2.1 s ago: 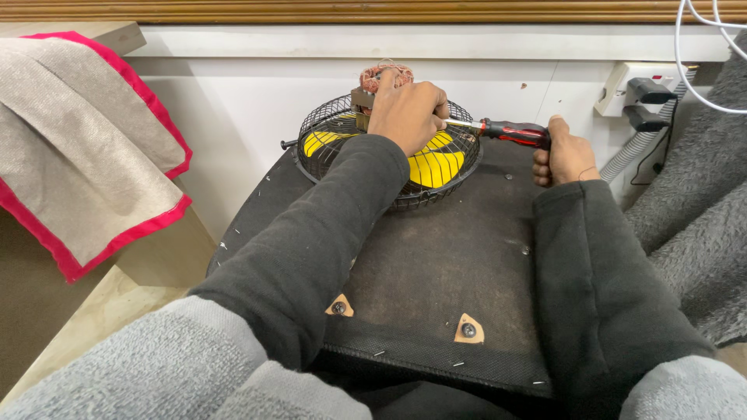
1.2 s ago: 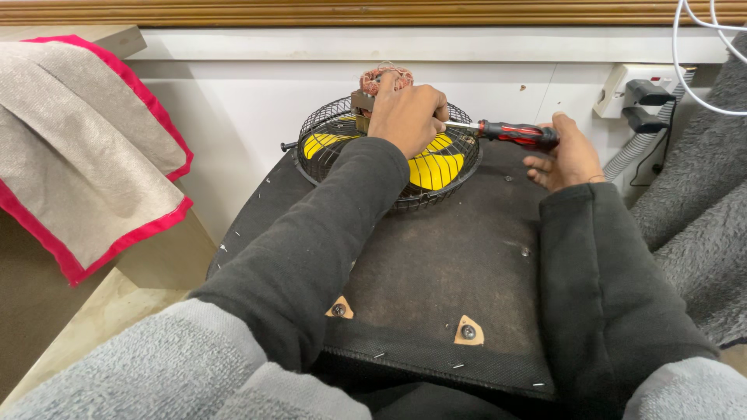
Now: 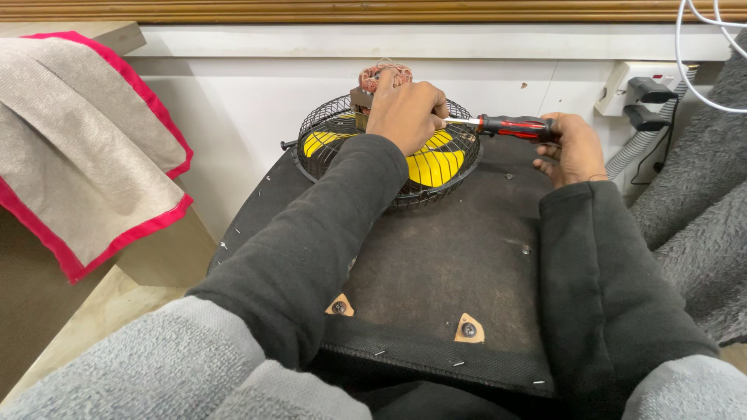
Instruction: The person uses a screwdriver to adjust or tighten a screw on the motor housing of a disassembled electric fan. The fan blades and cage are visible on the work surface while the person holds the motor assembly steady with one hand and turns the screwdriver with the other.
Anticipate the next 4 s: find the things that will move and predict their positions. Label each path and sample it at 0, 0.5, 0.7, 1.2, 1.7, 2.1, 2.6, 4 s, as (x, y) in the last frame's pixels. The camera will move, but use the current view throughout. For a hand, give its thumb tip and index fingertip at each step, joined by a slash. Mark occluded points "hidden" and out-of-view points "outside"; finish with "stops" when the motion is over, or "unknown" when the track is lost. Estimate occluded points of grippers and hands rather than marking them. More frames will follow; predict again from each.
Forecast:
right hand: (560, 120)/(543, 120) (563, 123)/(545, 123) (561, 121)/(544, 139) (554, 118)/(545, 136) (554, 116)/(543, 132) (549, 120)/(540, 134) (553, 110)/(543, 123) (553, 128)/(548, 114)

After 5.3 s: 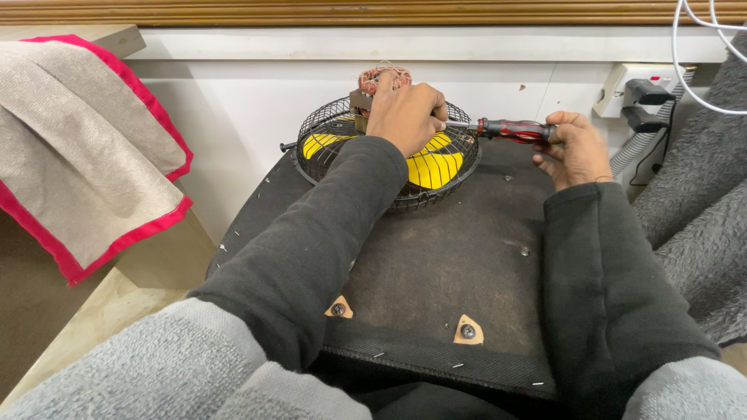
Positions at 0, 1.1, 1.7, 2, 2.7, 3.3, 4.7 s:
right hand: (555, 131)/(551, 119) (551, 131)/(552, 109) (565, 113)/(559, 130) (563, 115)/(553, 126) (567, 118)/(558, 117) (567, 118)/(543, 123) (559, 120)/(543, 137)

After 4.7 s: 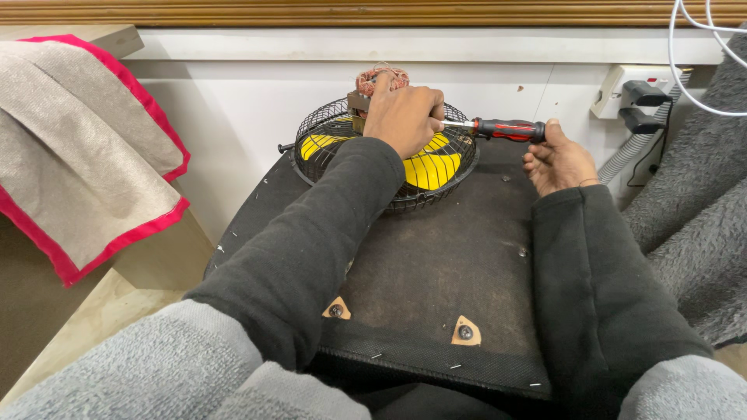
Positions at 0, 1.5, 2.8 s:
right hand: (556, 120)/(541, 138) (566, 116)/(553, 122) (551, 108)/(539, 122)

